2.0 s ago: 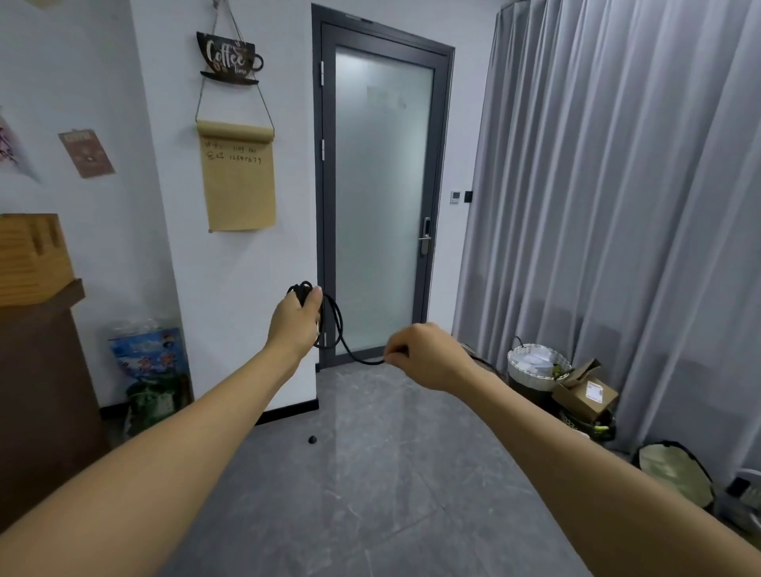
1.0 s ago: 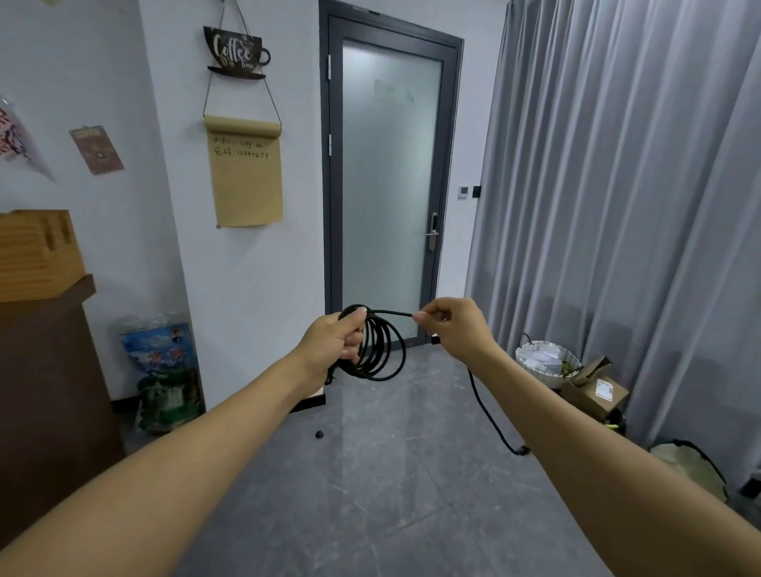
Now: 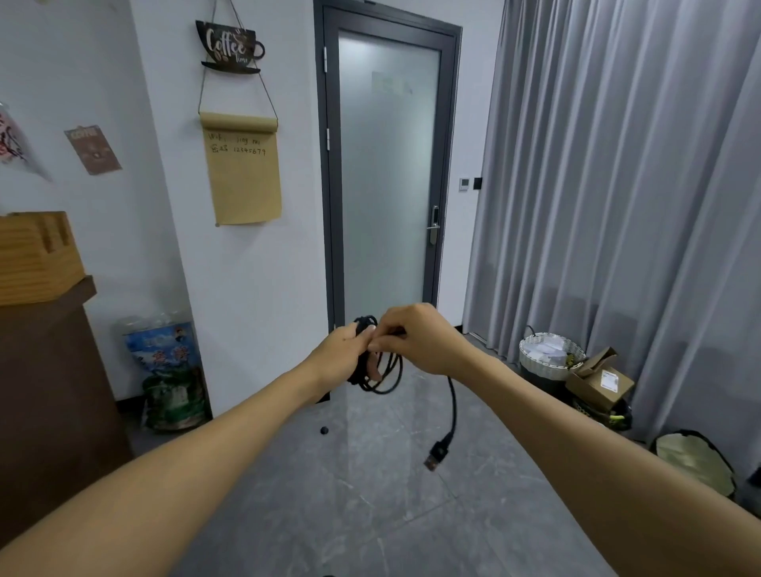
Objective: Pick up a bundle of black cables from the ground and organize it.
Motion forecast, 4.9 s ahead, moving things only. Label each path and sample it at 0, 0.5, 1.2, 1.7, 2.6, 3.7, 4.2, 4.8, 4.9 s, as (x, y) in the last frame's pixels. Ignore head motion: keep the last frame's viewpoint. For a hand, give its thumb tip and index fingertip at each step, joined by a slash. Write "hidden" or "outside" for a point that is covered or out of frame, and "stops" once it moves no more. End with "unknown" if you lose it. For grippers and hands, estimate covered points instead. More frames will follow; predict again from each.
black USB cable: (378, 359) (382, 388) (389, 345) (381, 338) (388, 358) (387, 341) (372, 341) (369, 317) (370, 316)
left hand: (374, 321)/(374, 349) (410, 320)/(388, 361) (385, 323)/(384, 348) (350, 284)/(362, 327) (390, 297)/(387, 332) (381, 280)/(368, 323) (366, 289)/(345, 322) (338, 266)/(349, 304) (335, 264)/(346, 305)
right hand: (368, 342)/(375, 347) (391, 378)/(392, 365) (409, 336)/(407, 346) (395, 337)/(401, 347) (391, 304)/(387, 309) (397, 330)/(390, 331) (397, 305)/(396, 320) (396, 291)/(383, 304) (394, 284)/(377, 300)

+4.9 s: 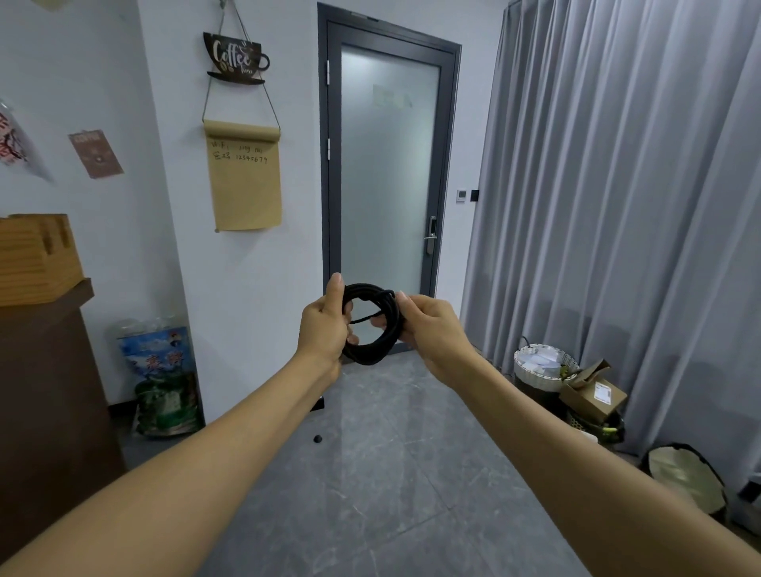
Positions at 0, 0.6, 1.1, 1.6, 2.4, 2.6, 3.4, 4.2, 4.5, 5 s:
black USB cable: (371, 324) (373, 326) (370, 328) (360, 329) (368, 328) (366, 324) (368, 329) (381, 321) (388, 322) (388, 327)
left hand: (338, 273)/(349, 312) (337, 272)/(349, 319) (342, 277)/(348, 318) (328, 284)/(335, 325) (332, 303)/(351, 322) (321, 298)/(348, 324) (325, 285)/(350, 326) (366, 342)/(371, 330) (371, 334)/(379, 324) (388, 335)/(387, 326)
right hand: (395, 293)/(378, 308) (381, 306)/(374, 313) (389, 333)/(401, 348) (392, 336)/(392, 346) (386, 326)/(382, 330) (387, 323)/(381, 326) (382, 333)/(372, 338) (394, 326)/(388, 330) (402, 322)/(391, 329) (410, 317)/(391, 329)

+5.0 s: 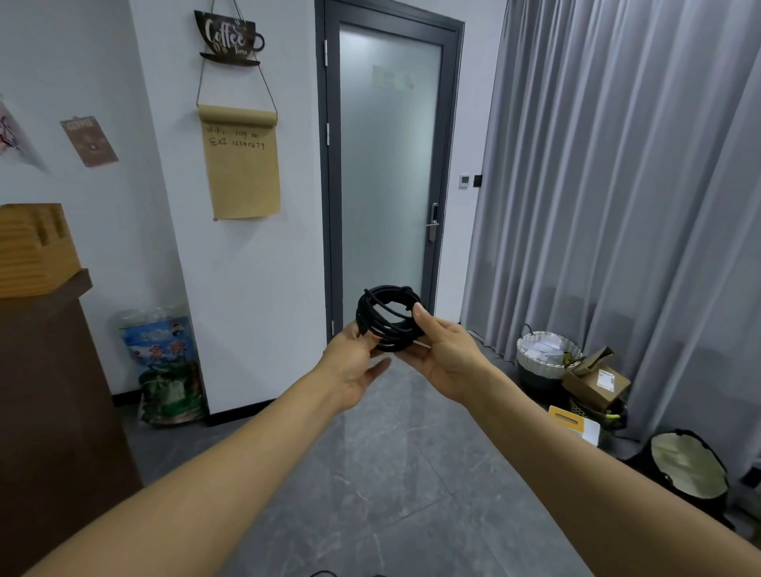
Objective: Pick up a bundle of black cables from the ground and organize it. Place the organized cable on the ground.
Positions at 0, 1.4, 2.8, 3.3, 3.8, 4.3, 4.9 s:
black USB cable: (389, 318) (390, 320) outside outside outside outside hidden
left hand: (388, 326)/(387, 317) (372, 324)/(370, 346) outside outside outside outside outside
right hand: (412, 307)/(391, 319) (411, 311)/(396, 317) outside outside outside outside outside

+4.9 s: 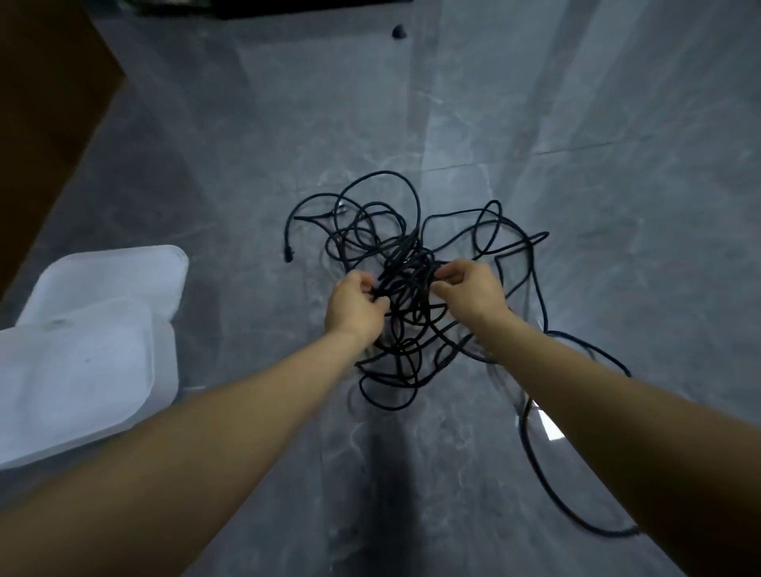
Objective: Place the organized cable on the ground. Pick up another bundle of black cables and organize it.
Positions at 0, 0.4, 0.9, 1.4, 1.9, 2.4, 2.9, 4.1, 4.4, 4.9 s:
long tangled black cable bundle: (410, 297) (404, 304) (410, 310) (409, 293) (479, 177) hidden hidden hidden hidden hidden
left hand: (382, 292)/(371, 279) (330, 260)/(319, 238) (324, 260)/(321, 258) (311, 133)/(307, 159) unknown
right hand: (433, 277)/(437, 270) (385, 249)/(389, 237) (381, 260)/(377, 249) (374, 250)/(377, 266) unknown

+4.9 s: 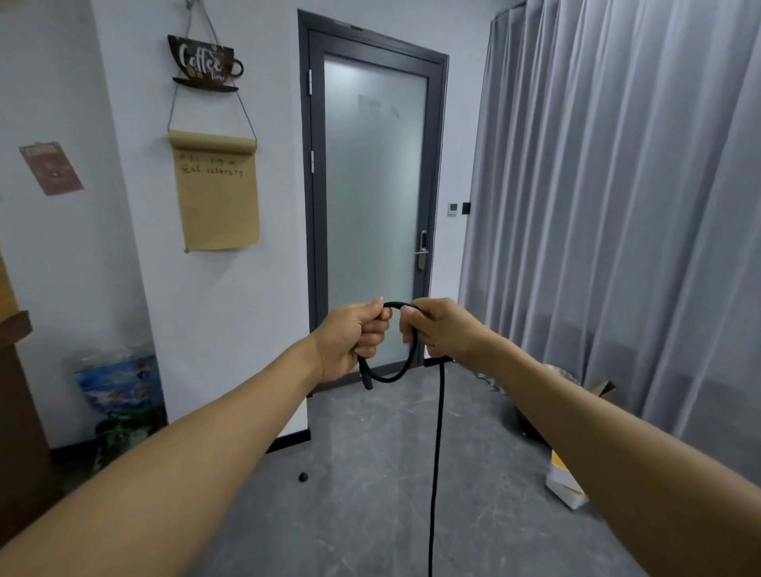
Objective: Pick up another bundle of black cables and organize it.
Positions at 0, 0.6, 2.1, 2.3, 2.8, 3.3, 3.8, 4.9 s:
long tangled black cable bundle: (422, 369) (416, 345) (395, 351) (388, 347) (441, 409) (399, 425) (371, 450) (353, 456)
left hand: (381, 297)/(386, 317) (340, 287)/(345, 303) (363, 274)/(348, 301) (331, 282)/(311, 298) (265, 281)/(258, 289) (349, 289)/(357, 316) (344, 325)/(339, 351) (271, 306)/(271, 329)
right hand: (400, 307)/(402, 334) (417, 319)/(418, 336) (379, 282)/(390, 306) (391, 303)/(401, 326) (405, 325)/(401, 333) (356, 316)/(363, 328) (341, 334)/(351, 344) (368, 392)/(375, 395)

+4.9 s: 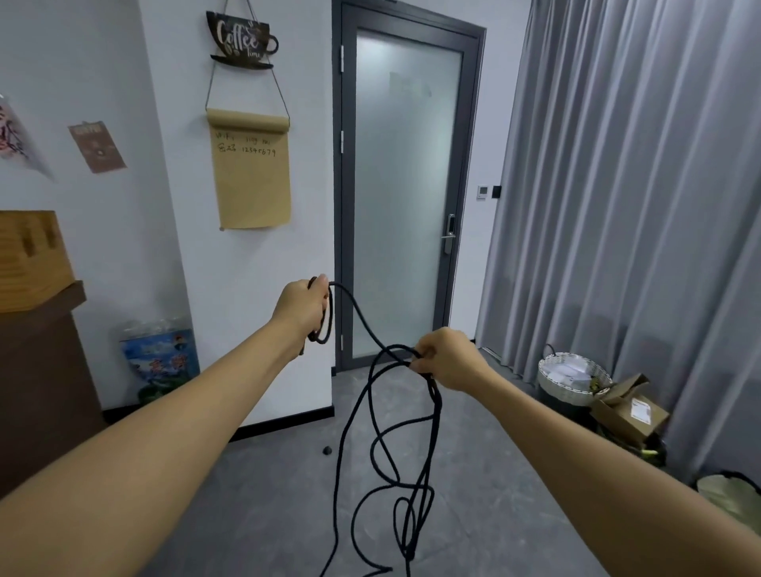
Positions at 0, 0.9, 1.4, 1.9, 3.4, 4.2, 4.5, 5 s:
long tangled black cable bundle: (398, 422) (430, 409) (415, 406) (397, 401) (443, 401) (437, 396) (423, 366) (401, 328)
left hand: (321, 275)/(322, 297) (421, 342)/(385, 360) (399, 307)/(395, 337) (381, 296)/(387, 323) (423, 295)/(405, 317) (407, 294)/(402, 313) (397, 267)/(400, 289) (322, 260)/(328, 273)
right hand: (412, 363)/(419, 367) (429, 297)/(420, 304) (400, 318)/(391, 321) (404, 314)/(407, 332) (427, 308)/(430, 352) (476, 328)/(478, 350) (450, 362)/(435, 349) (432, 319)/(435, 338)

